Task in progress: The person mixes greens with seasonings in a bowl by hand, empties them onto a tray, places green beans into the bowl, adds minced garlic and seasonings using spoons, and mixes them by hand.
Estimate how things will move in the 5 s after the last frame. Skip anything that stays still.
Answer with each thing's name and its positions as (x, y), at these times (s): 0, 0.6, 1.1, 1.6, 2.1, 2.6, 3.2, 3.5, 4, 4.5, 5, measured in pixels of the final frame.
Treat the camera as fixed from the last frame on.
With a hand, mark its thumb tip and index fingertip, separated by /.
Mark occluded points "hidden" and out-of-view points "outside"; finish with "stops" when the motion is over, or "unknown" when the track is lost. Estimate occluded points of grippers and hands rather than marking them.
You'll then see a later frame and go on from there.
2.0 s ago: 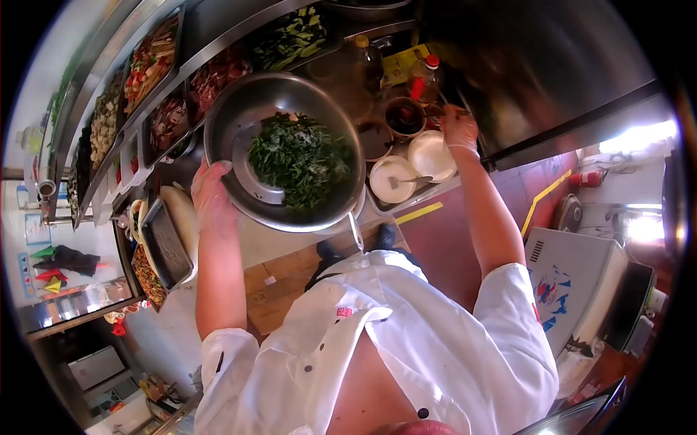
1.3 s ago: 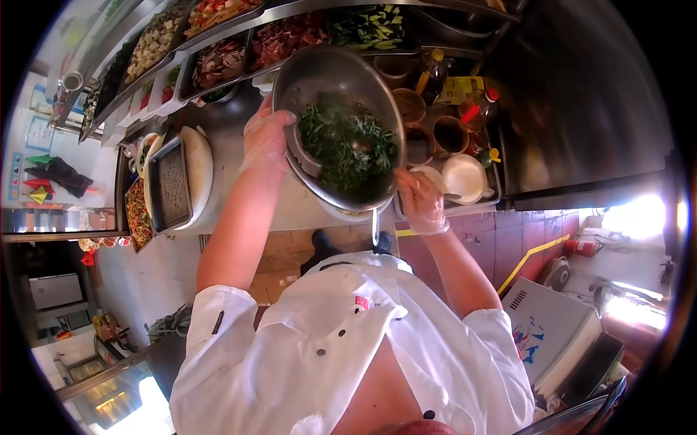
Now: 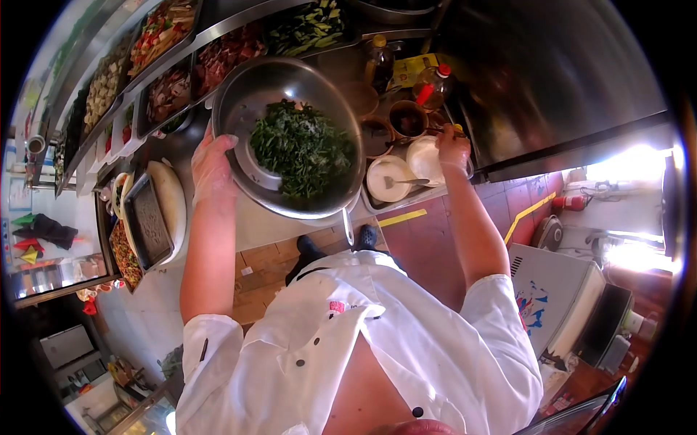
large stainless steel mixing bowl: (289, 138) (281, 140) (280, 142) (269, 154) (244, 176) (215, 198) (201, 201) (219, 195) stops
pile of leafy greens: (302, 152) (293, 154) (294, 158) (290, 161) (268, 176) (235, 192) (213, 190) stops
small metal seasoning spoon: (435, 130) (383, 120) (331, 156) (327, 158) (377, 124) (427, 126) (431, 114) stops
left hand: (232, 137)/(231, 117) (231, 139)/(226, 111) (230, 141)/(222, 111) (205, 173)/(210, 163) (187, 214)/(192, 201) (180, 244)/(183, 236) (181, 235)/(182, 230) (200, 190)/(213, 198) (203, 174)/(199, 176) (203, 193)/(202, 194) (205, 190)/(217, 193)
right hand: (446, 125)/(439, 138) (406, 135)/(402, 130) (358, 172)/(349, 161) (343, 184)/(334, 174) (409, 134)/(397, 130) (438, 131)/(444, 127) (213, 200)/(220, 187) (211, 164)/(234, 156) (214, 161)/(230, 174) (225, 193)/(231, 202) (213, 181)/(229, 193)

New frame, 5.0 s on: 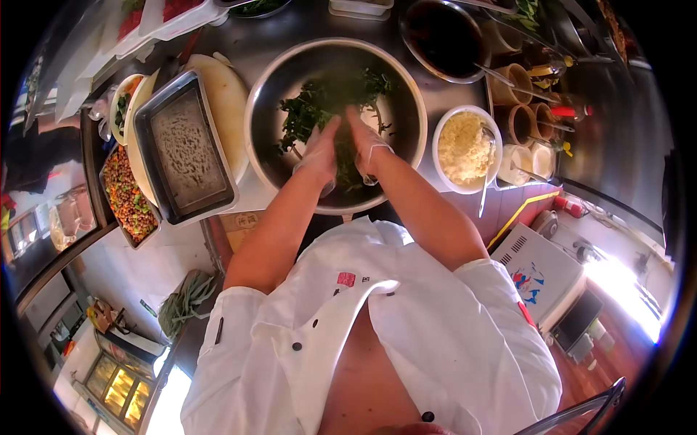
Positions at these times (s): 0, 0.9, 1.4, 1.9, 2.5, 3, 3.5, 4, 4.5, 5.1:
left hand: (334, 118)/(336, 122) (329, 106)/(322, 110) (334, 130)/(332, 123) (349, 141)/(332, 116) (320, 119)/(304, 123) (329, 94)/(305, 99) (349, 82)/(319, 76) (325, 110)/(315, 113) (328, 114)/(332, 116) (341, 82)/(306, 86)
right hand: (349, 106)/(345, 124) (367, 104)/(352, 112) (352, 121)/(343, 126) (344, 117)/(355, 113) (341, 119)/(355, 117) (356, 74)/(363, 83) (350, 70)/(355, 93) (337, 136)/(351, 133) (341, 102)/(357, 99) (357, 66)/(354, 82)

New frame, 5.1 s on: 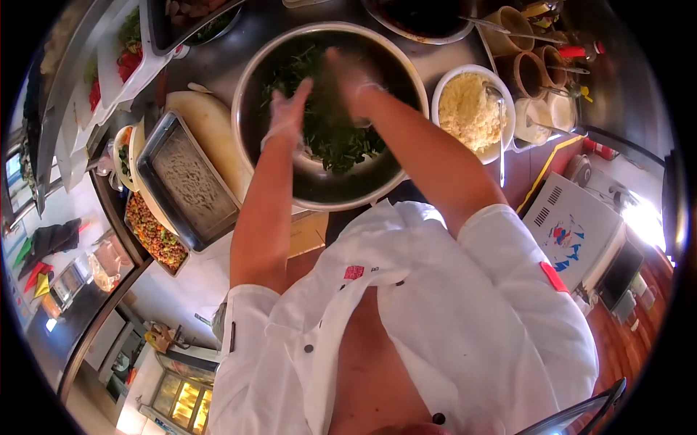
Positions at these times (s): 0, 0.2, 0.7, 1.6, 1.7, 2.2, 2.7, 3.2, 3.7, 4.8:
pile of leafy greens: (327, 114) (330, 119) (326, 119) (342, 120) (341, 104) (331, 118) (335, 122) (344, 130) (346, 131) (343, 123)
left hand: (311, 82)/(281, 93) (303, 98)/(287, 100) (292, 133)/(296, 137) (325, 124)/(304, 133) (340, 112)/(322, 118) (319, 130)/(330, 123) (321, 102)/(308, 107) (317, 79)/(320, 104) (316, 60)/(311, 72) (328, 141)/(341, 145)
right hand: (325, 57)/(333, 71) (332, 77)/(340, 90) (356, 88)/(369, 86) (379, 111)/(354, 134) (362, 120)/(344, 139) (337, 71)/(341, 66) (329, 87)/(353, 102) (311, 72)/(324, 73) (316, 45)/(324, 60) (374, 113)/(343, 132)

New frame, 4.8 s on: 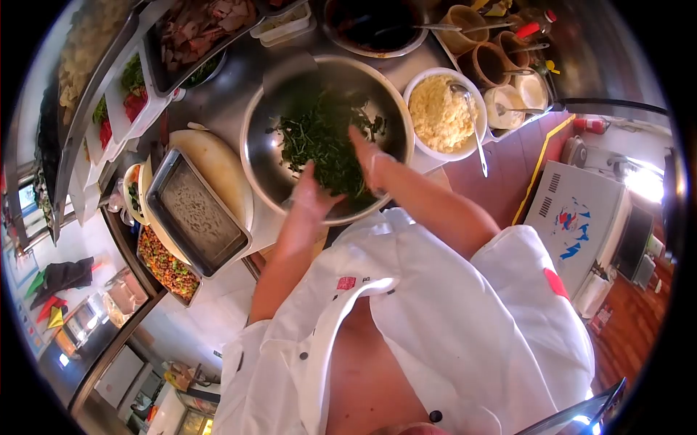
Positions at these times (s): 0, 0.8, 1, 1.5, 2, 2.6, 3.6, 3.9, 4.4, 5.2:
pile of leafy greens: (323, 141) (325, 148) (329, 142) (320, 126) (316, 138) (328, 146) (297, 121) (320, 136) (330, 139) (316, 125)
left hand: (313, 159)/(327, 163) (316, 124)/(296, 125) (300, 106)/(276, 111) (326, 132)/(310, 144) (310, 152)/(315, 156) (310, 110)/(286, 112) (296, 120)/(298, 119) (298, 113)/(288, 127) (300, 118)/(288, 114) (323, 139)/(308, 141)
right hand: (348, 128)/(325, 149) (320, 99)/(335, 111) (337, 76)/(343, 88) (340, 137)/(338, 153) (319, 95)/(320, 87) (313, 94)/(330, 109) (295, 117)/(316, 110) (314, 103)/(345, 100) (344, 87)/(361, 95) (330, 121)/(337, 118)

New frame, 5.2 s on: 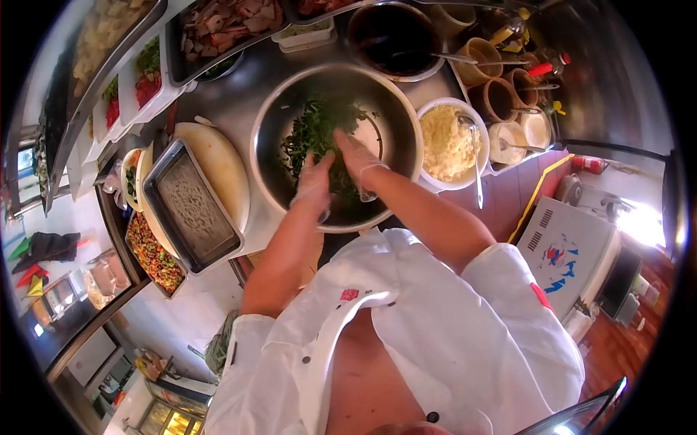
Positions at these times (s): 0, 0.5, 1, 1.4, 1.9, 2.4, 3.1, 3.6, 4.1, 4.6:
pile of leafy greens: (323, 139) (339, 149) (340, 154) (319, 150) (313, 140) (336, 152) (332, 150) (335, 180) (293, 143) (303, 160)
left hand: (329, 154)/(313, 153) (309, 109)/(294, 117) (314, 151)/(305, 167) (300, 171)/(308, 174) (312, 141)/(308, 148) (301, 122)/(286, 124) (316, 151)/(315, 151) (328, 188)/(329, 188) (288, 157)/(291, 168) (281, 126)/(274, 131)
right hand: (338, 137)/(344, 134) (350, 96)/(364, 109) (378, 135)/(370, 156) (324, 148)/(335, 134) (311, 134)/(332, 127) (349, 83)/(356, 107) (348, 143)/(362, 157) (286, 179)/(286, 177) (308, 140)/(319, 141) (294, 107)/(316, 118)

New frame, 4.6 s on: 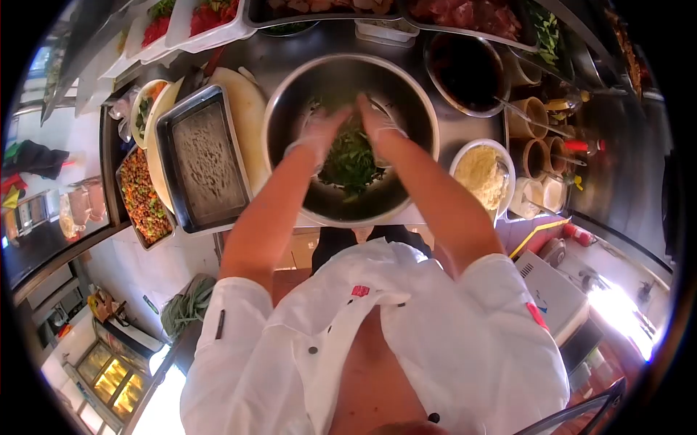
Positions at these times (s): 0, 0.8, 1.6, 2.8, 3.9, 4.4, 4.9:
pile of leafy greens: (348, 152) (354, 128) (349, 142) (357, 153) (357, 133) (355, 148) (350, 140)
left hand: (344, 112)/(327, 113) (356, 136)/(346, 134) (338, 126)/(327, 126) (354, 86)/(342, 81) (354, 152)/(347, 156) (326, 156)/(318, 159) (327, 134)/(309, 134)
right hand: (360, 97)/(371, 115) (340, 154)/(346, 158) (351, 116)/(370, 122) (356, 82)/(365, 93) (363, 143)/(369, 150) (398, 131)/(370, 145) (387, 118)/(402, 123)

